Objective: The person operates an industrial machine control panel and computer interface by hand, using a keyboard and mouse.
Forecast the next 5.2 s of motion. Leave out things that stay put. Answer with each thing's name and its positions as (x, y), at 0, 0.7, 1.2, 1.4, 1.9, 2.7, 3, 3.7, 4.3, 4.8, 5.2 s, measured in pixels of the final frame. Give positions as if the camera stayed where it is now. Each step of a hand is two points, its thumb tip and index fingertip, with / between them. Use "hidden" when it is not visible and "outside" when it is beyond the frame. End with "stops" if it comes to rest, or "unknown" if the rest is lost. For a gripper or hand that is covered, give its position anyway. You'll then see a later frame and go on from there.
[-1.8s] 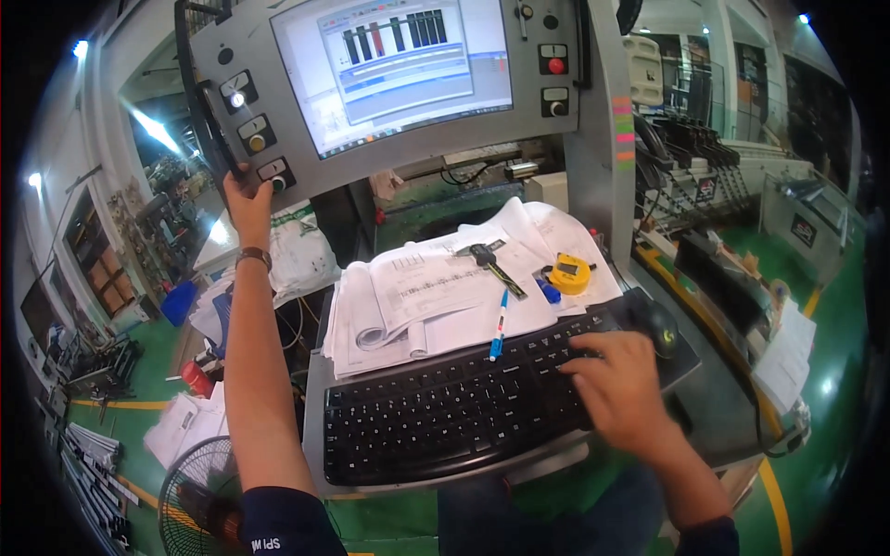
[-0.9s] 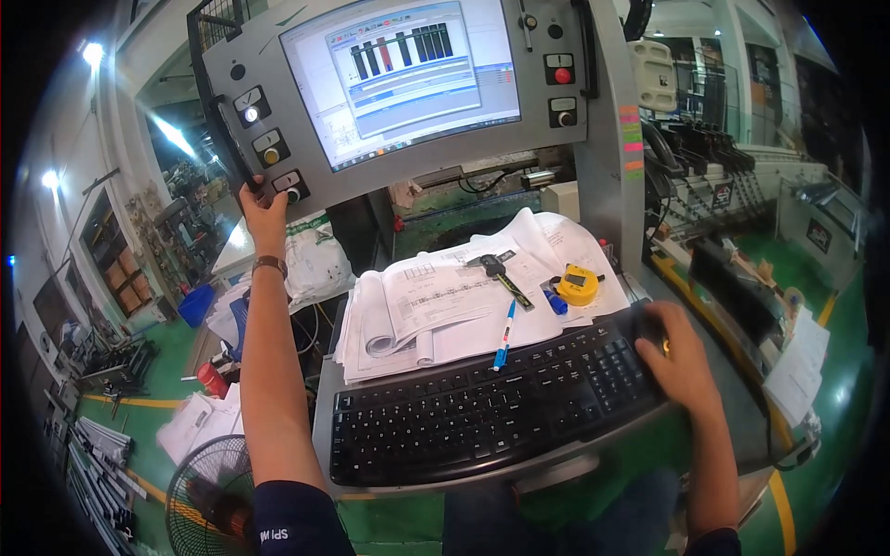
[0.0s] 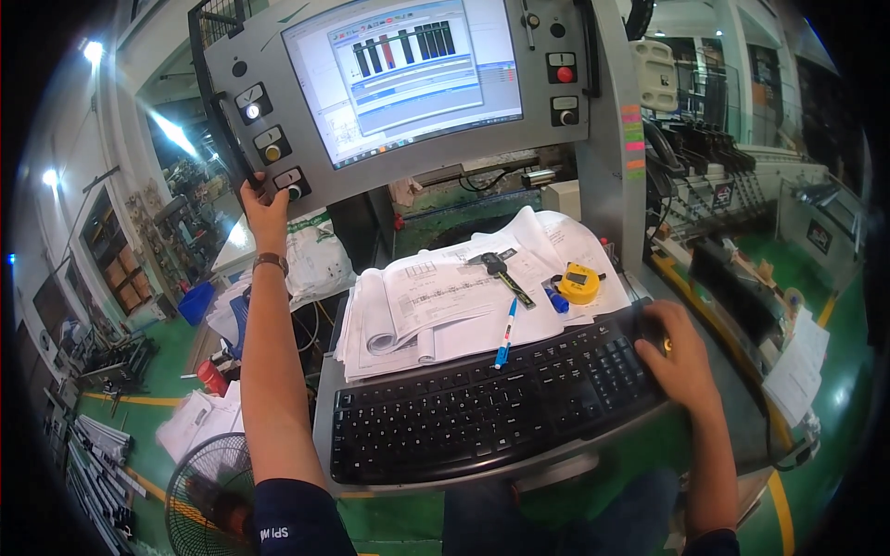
left hand: (283, 189)/(261, 173) (261, 177)/(242, 167) (265, 172)/(245, 163) (266, 173)/(247, 165) (276, 187)/(253, 172) (276, 188)/(253, 174) (278, 188)/(254, 173) (275, 188)/(253, 173) (265, 181)/(248, 172) (260, 179)/(241, 168) (261, 176)/(242, 165)
right hand: (643, 347)/(651, 312) (639, 361)/(631, 353) (618, 400)/(614, 398) (604, 398)/(602, 394) (599, 376)/(594, 364) (642, 336)/(645, 308) (643, 340)/(646, 307) (642, 341)/(646, 306) (643, 332)/(648, 304) (640, 366)/(630, 359) (637, 370)/(626, 362)

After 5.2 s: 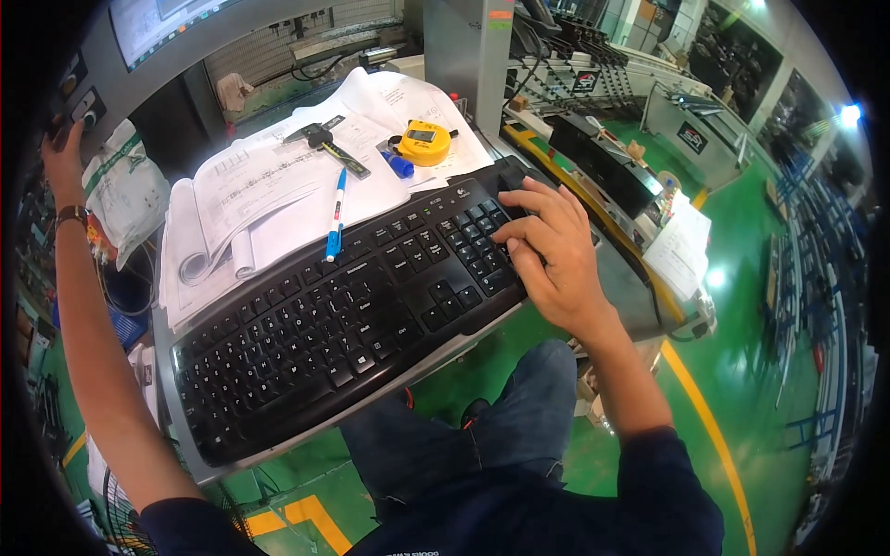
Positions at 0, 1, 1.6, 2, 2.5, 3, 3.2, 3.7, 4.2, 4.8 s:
right hand: (519, 244)/(502, 235) (518, 201)/(522, 168) (519, 213)/(518, 169) (526, 212)/(521, 174) (527, 210)/(521, 172) (527, 212)/(521, 174) (533, 211)/(524, 175) (533, 212)/(524, 172) (524, 211)/(518, 172) (523, 211)/(516, 174)

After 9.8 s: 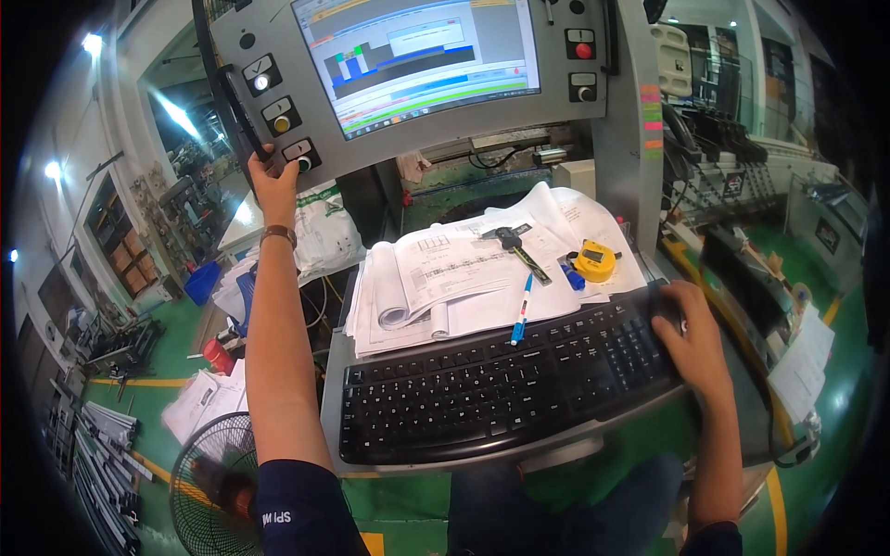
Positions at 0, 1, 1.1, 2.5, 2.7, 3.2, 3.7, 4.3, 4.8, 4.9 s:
left hand: (294, 160)/(271, 145) (293, 160)/(269, 146) (292, 160)/(268, 146) (293, 160)/(268, 146) (292, 160)/(268, 145) (293, 160)/(268, 146) (282, 162)/(264, 152) (273, 159)/(256, 148) stops
right hand: (664, 324)/(668, 291) (660, 323)/(668, 294) (660, 323)/(667, 294) (667, 328)/(670, 297) (667, 328)/(670, 296) (668, 330)/(675, 294) (648, 323)/(664, 294) stops

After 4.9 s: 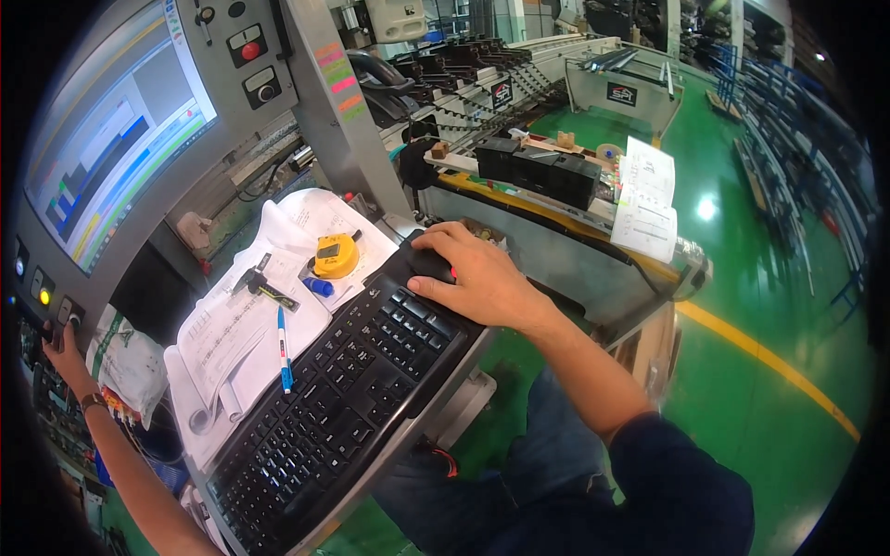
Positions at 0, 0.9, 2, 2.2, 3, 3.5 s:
black computer mouse: (431, 264) (441, 262) (454, 245) (454, 246) stops
right hand: (414, 286)/(422, 248) (428, 279)/(427, 241) (443, 253)/(434, 227) unknown

